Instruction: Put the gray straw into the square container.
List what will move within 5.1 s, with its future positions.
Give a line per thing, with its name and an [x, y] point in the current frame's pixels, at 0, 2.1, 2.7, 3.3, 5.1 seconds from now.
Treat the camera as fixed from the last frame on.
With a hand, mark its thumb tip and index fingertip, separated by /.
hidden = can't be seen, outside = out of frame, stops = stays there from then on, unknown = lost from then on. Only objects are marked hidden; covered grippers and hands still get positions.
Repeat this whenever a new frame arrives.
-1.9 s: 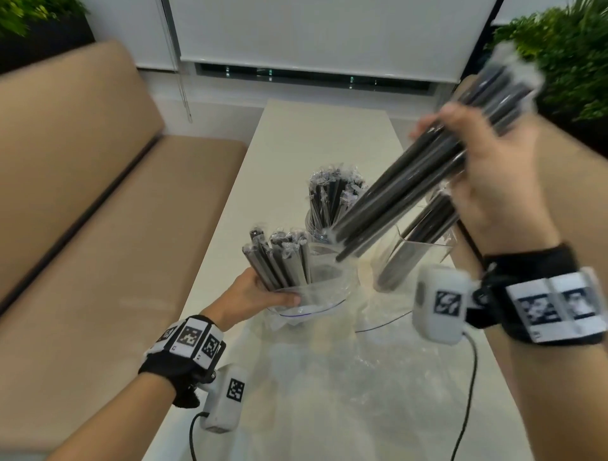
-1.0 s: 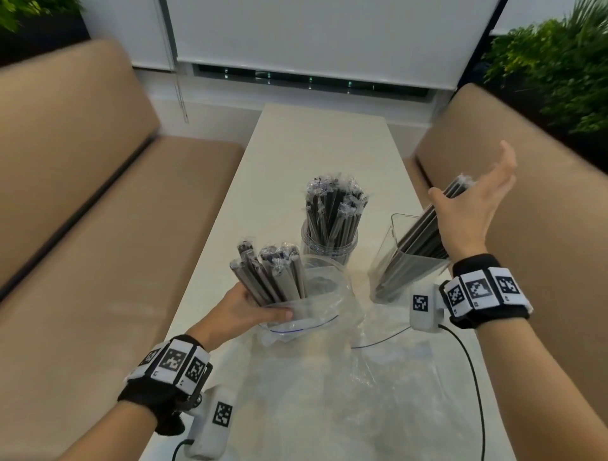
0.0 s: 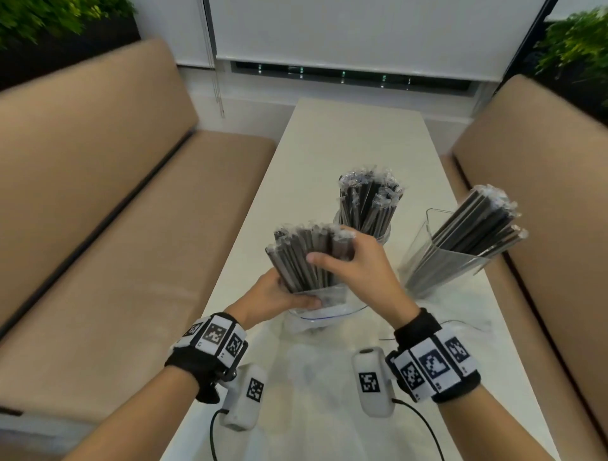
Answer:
bundle of wrapped gray straws: [318, 259] [558, 172] [484, 226] [465, 226] hidden
small bundle of wrapped gray straws: [291, 270] [293, 279] [288, 278] [286, 277] [328, 270]
clear zip plastic bag: [323, 316] [328, 316] [327, 314] [326, 318] [336, 345]
left hand: [319, 303]/[319, 269] [319, 307]/[320, 288] [318, 307]/[317, 288] [315, 306]/[313, 288] [346, 317]/[353, 298]
right hand: [306, 257]/[316, 244] [592, 118]/[590, 128] [494, 188]/[507, 183] [466, 144]/[504, 105] [296, 292]/[314, 268]

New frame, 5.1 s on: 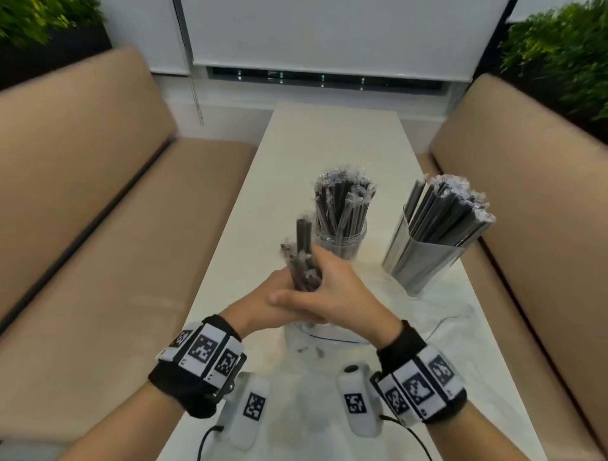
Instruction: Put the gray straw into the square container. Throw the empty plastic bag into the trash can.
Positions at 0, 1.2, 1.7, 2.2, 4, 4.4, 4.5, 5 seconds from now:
small bundle of wrapped gray straws: [304, 269] hidden [429, 215] hidden hidden hidden hidden hidden
clear zip plastic bag: [451, 342] [451, 342] [451, 342] [451, 342] [451, 342] [531, 379] outside [440, 320]

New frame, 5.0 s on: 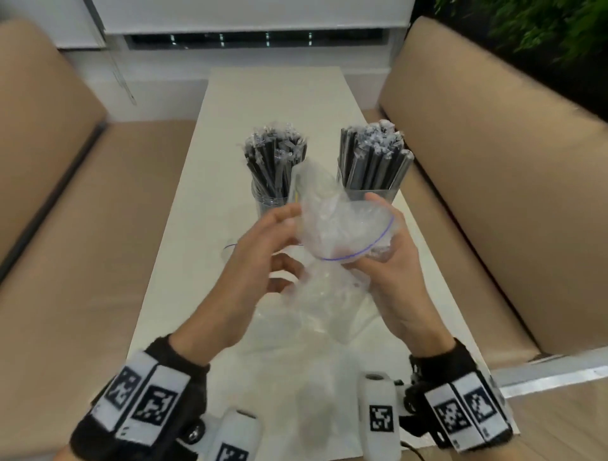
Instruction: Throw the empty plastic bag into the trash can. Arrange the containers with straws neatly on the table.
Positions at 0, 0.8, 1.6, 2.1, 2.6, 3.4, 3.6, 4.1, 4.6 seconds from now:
clear zip plastic bag: [271, 309] [239, 303] [1, 354] outside [97, 376] [189, 368] [189, 368] hidden hidden
clear zip plastic bag: [337, 247] [282, 297] outside outside [99, 378] [191, 370] [191, 370] hidden hidden
round clear container of straws: [275, 185] [275, 185] [275, 185] [275, 185] [275, 185] [275, 185] [275, 185] [275, 185] [284, 194]
left hand: [306, 222]/[313, 204] [278, 355]/[256, 272] [22, 397]/[16, 269] outside/[9, 366] unknown
right hand: [327, 264]/[363, 198] [294, 297]/[304, 302] [70, 333]/[52, 337] outside unknown

